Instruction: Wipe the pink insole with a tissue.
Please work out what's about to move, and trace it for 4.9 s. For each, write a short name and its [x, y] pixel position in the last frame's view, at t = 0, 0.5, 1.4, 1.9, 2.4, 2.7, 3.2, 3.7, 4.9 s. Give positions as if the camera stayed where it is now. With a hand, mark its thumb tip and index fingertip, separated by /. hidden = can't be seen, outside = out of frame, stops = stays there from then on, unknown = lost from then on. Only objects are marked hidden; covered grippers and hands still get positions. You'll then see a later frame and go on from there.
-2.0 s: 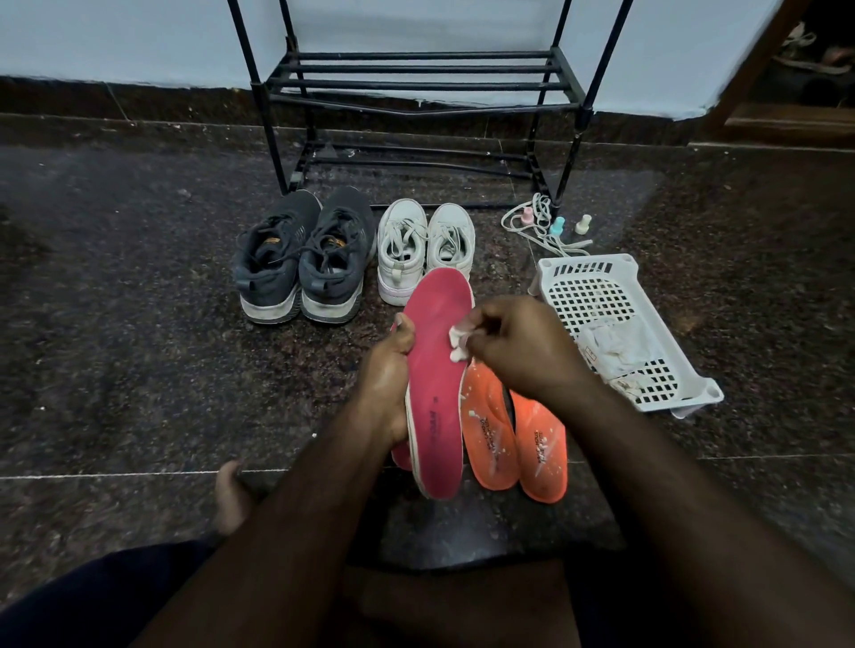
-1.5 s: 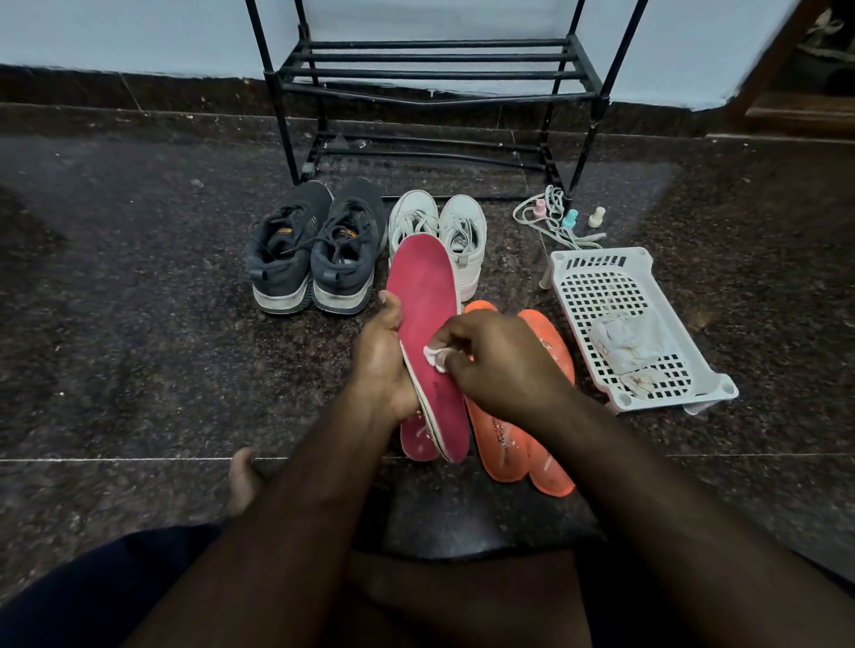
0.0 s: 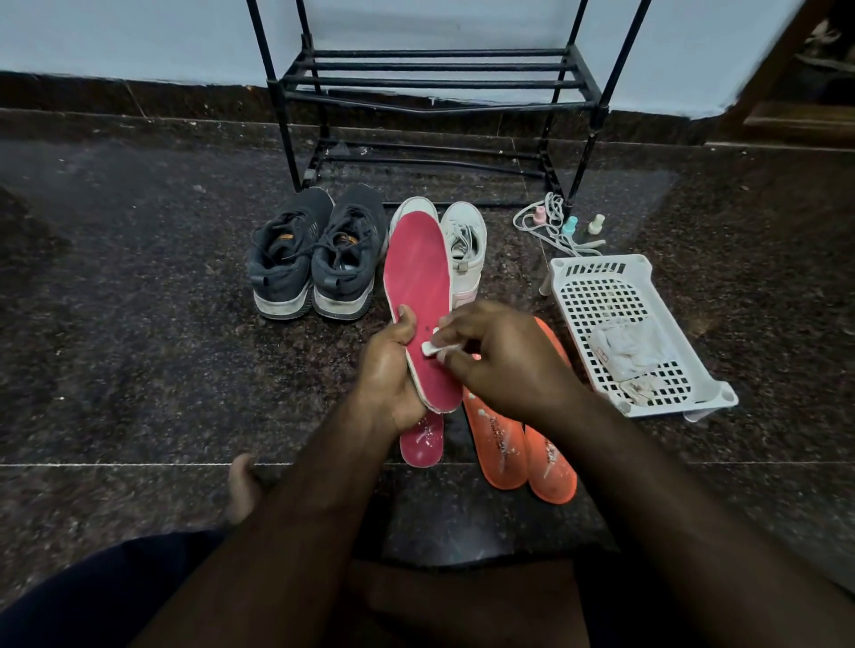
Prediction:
plain pink insole with white edge: [421, 307] [413, 308] [425, 308] [424, 310] [452, 327] [443, 349] [462, 374] stops
small crumpled white tissue: [432, 349] [428, 403] [441, 347] [460, 328] [479, 309] [473, 328] [526, 302] [609, 348] hidden
left hand: [411, 306]/[464, 321] [406, 307]/[457, 323] [412, 307]/[459, 317] [411, 317]/[458, 326] [441, 318]/[468, 320] [440, 311]/[475, 317] [437, 319]/[488, 346] [441, 321]/[488, 345] [444, 320]/[491, 347]
right hand: [447, 356]/[431, 343] [441, 395]/[422, 397] [456, 354]/[436, 356] [446, 359]/[437, 357] [492, 304]/[482, 287] [484, 318]/[470, 307] [536, 300]/[521, 284] [623, 351]/[619, 353] [565, 299]/[565, 272]

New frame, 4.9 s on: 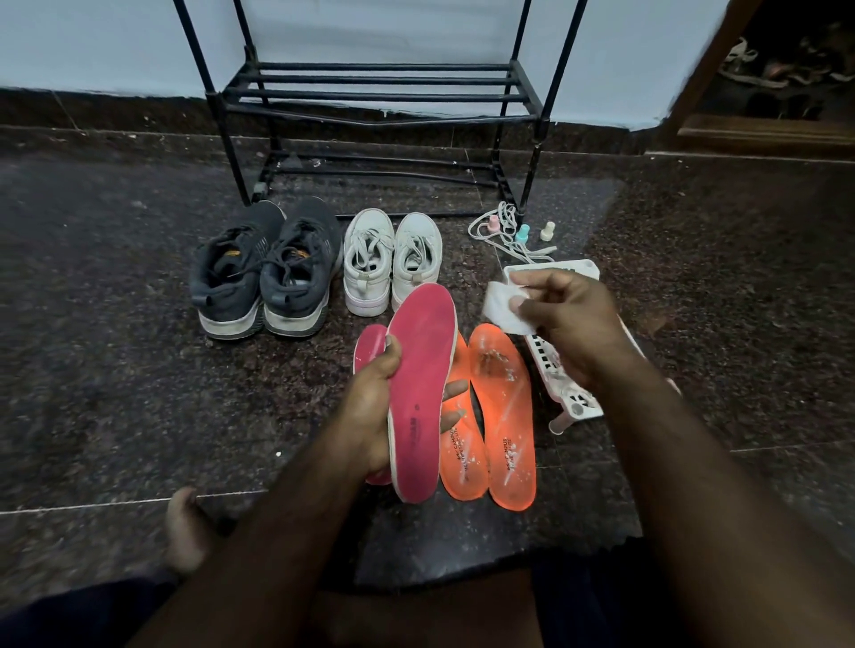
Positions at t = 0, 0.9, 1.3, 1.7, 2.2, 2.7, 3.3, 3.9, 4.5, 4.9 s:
plain pink insole with white edge: [419, 389] [412, 399] [408, 394] [412, 399] [410, 392] [412, 390] [399, 383] [399, 379] [392, 371] [387, 365]
folded white tissue: [506, 307] [402, 371] [383, 377] [395, 374] [391, 375] [420, 336] [382, 391] [413, 357] [391, 371] [383, 383]
left hand: [394, 334]/[444, 359] [394, 339]/[446, 353] [384, 334]/[433, 353] [396, 340]/[439, 357] [390, 342]/[428, 363] [386, 334]/[437, 343] [372, 334]/[427, 345] [368, 331]/[422, 344] [357, 328]/[415, 342] [353, 322]/[408, 336]
right hand: [512, 308]/[511, 282] [415, 369]/[405, 367] [391, 385]/[389, 381] [406, 371]/[395, 370] [400, 368]/[396, 365] [431, 340]/[418, 326] [391, 388]/[383, 388] [422, 352]/[406, 339] [400, 369]/[394, 367] [393, 376]/[389, 378]

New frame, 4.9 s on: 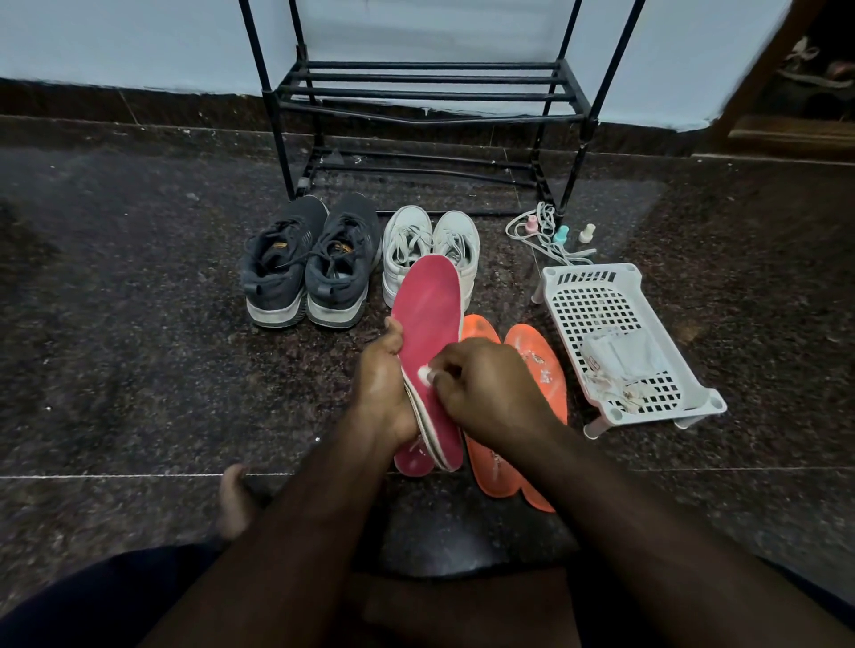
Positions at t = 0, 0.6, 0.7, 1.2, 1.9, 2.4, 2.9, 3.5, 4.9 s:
plain pink insole with white edge: [429, 358] [448, 382] [451, 383] [449, 387] [390, 341] [348, 396] [356, 396] [359, 397] [358, 389]
folded white tissue: [426, 375] [446, 326] [466, 305] [484, 309] [422, 415] [452, 407] [451, 409] [457, 400] hidden
left hand: [398, 315]/[451, 331] [427, 329]/[471, 334] [431, 330]/[476, 340] [429, 327]/[472, 339] [354, 305]/[410, 321] [339, 365]/[351, 370] [341, 406]/[332, 384] [342, 405]/[333, 384] [336, 426]/[341, 398]
right hand: [436, 369]/[431, 371] [453, 328]/[454, 326] [478, 306]/[478, 306] [474, 311]/[481, 305] [427, 413]/[420, 403] [455, 405]/[449, 398] [454, 405]/[446, 399] [463, 399]/[454, 390] [349, 451]/[351, 449]

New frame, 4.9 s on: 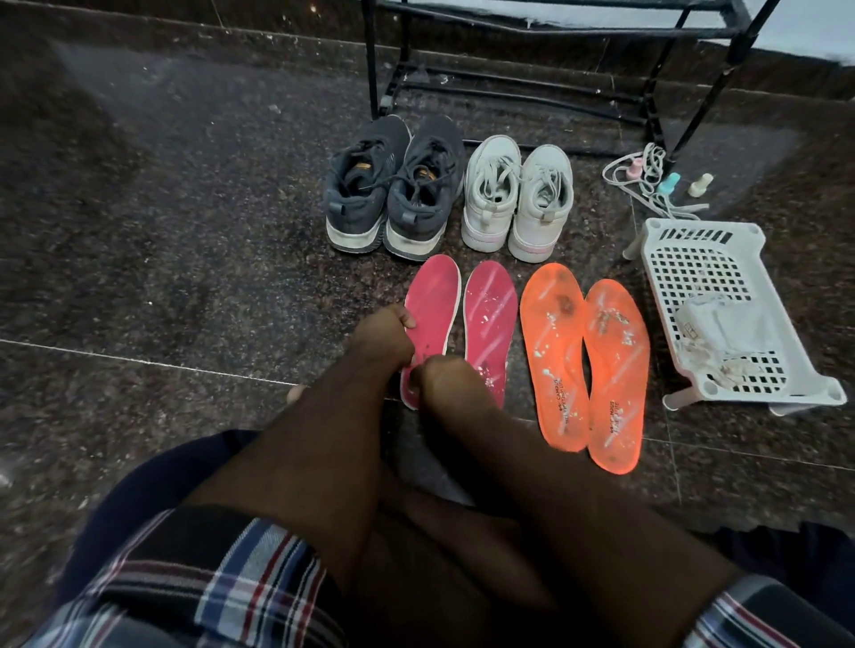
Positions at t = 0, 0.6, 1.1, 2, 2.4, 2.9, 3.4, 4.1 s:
plain pink insole with white edge: [430, 325] [426, 327] [479, 270] [487, 223] [489, 225] [506, 251] [515, 309] [523, 328]
folded white tissue: hidden [492, 352] [501, 285] [502, 295] [536, 267] [503, 290] [521, 249] [569, 240]
left hand: [405, 357]/[413, 332] [425, 350]/[409, 332] [470, 290]/[499, 284] [470, 235]/[506, 236] [471, 232]/[507, 232] [480, 225]/[541, 246] [517, 245]/[548, 258] [526, 255]/[553, 265]
right hand: [419, 383]/[419, 382] [485, 353]/[486, 341] [505, 297]/[494, 273] [508, 290]/[501, 286] [544, 265]/[540, 245] [510, 300]/[490, 279] [534, 273]/[518, 261] [590, 241]/[577, 234]

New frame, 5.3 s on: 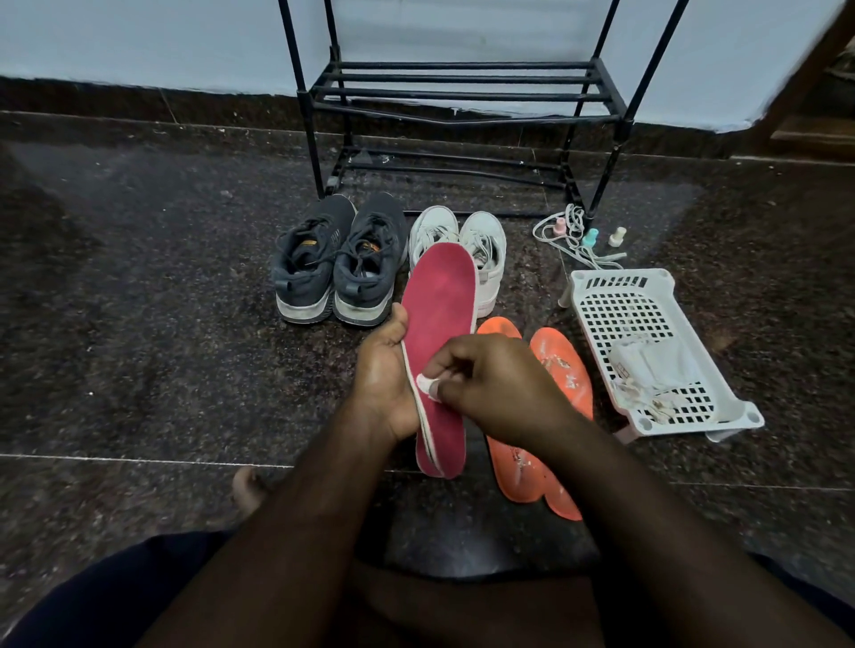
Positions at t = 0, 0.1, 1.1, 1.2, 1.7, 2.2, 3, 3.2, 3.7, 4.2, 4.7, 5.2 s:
plain pink insole with white edge: [438, 355] [437, 355] [444, 371] [442, 369] [457, 379] [450, 379] [431, 347] [443, 316] [435, 307] [434, 307] [430, 307] [409, 331]
folded white tissue: [429, 386] [456, 354] [465, 340] [456, 360] [477, 310] [433, 361] [453, 354] [469, 329] [455, 351] [454, 338] [432, 393] [446, 389]
left hand: [406, 304]/[462, 321] [402, 304]/[466, 316] [414, 309]/[471, 328] [414, 309]/[471, 328] [434, 316]/[482, 334] [428, 311]/[479, 331] [399, 290]/[470, 309] [440, 308]/[481, 322] [424, 314]/[469, 322] [421, 309]/[465, 318] [416, 312]/[468, 325] [399, 330]/[428, 338]
right hand: [436, 384]/[424, 374] [453, 351]/[445, 326] [473, 338]/[465, 336] [462, 354]/[452, 352] [489, 309]/[484, 307] [440, 356]/[427, 348] [455, 348]/[453, 336] [471, 326]/[465, 316] [470, 353]/[460, 352] [461, 349]/[457, 339] [432, 394]/[420, 392] [449, 386]/[447, 381]

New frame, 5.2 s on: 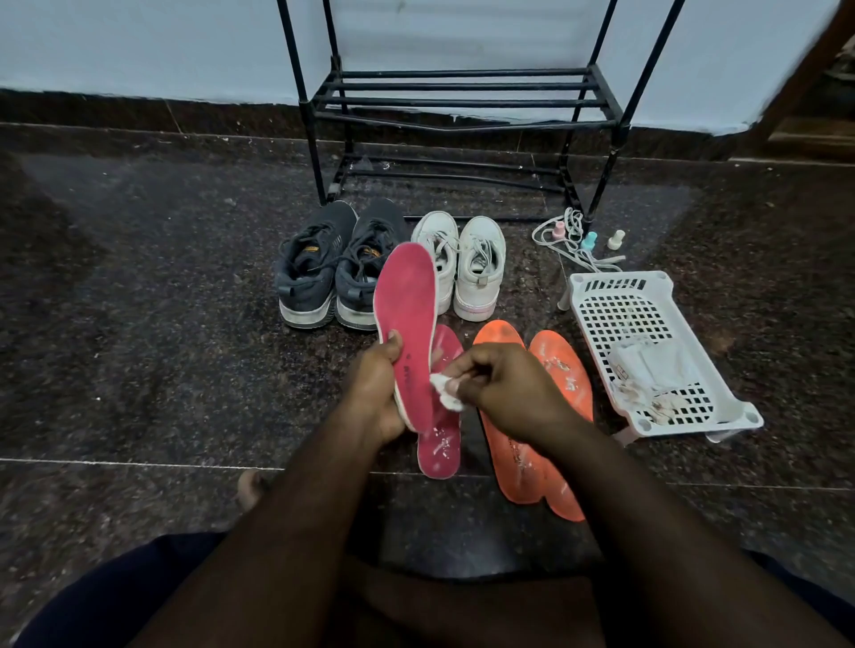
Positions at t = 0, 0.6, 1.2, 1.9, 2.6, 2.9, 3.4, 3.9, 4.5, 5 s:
plain pink insole with white edge: [409, 334] [375, 403] [372, 387] stops
pink insole with white streaks: [441, 414] [441, 414] [441, 414] [444, 391] [452, 405] [468, 415] [468, 420] [467, 418] [482, 411] [474, 414]
folded white tissue: [446, 391] [481, 391] [477, 387] [472, 383] [485, 348] [473, 318] [470, 336] [461, 341] [471, 326] [473, 334]
left hand: [399, 334]/[428, 341] [372, 408]/[367, 407] [414, 397]/[416, 386] [437, 389]/[441, 382] [422, 331]/[480, 347] [454, 336]/[502, 354] [453, 334]/[500, 354] stops
right hand: [449, 388]/[446, 383] [486, 386]/[484, 385] [482, 381]/[482, 377] [474, 374]/[473, 367] [485, 347]/[488, 334] [489, 324]/[474, 311] [486, 335]/[473, 327] [484, 349]/[467, 346] [484, 331]/[479, 323] [487, 340]/[471, 329]

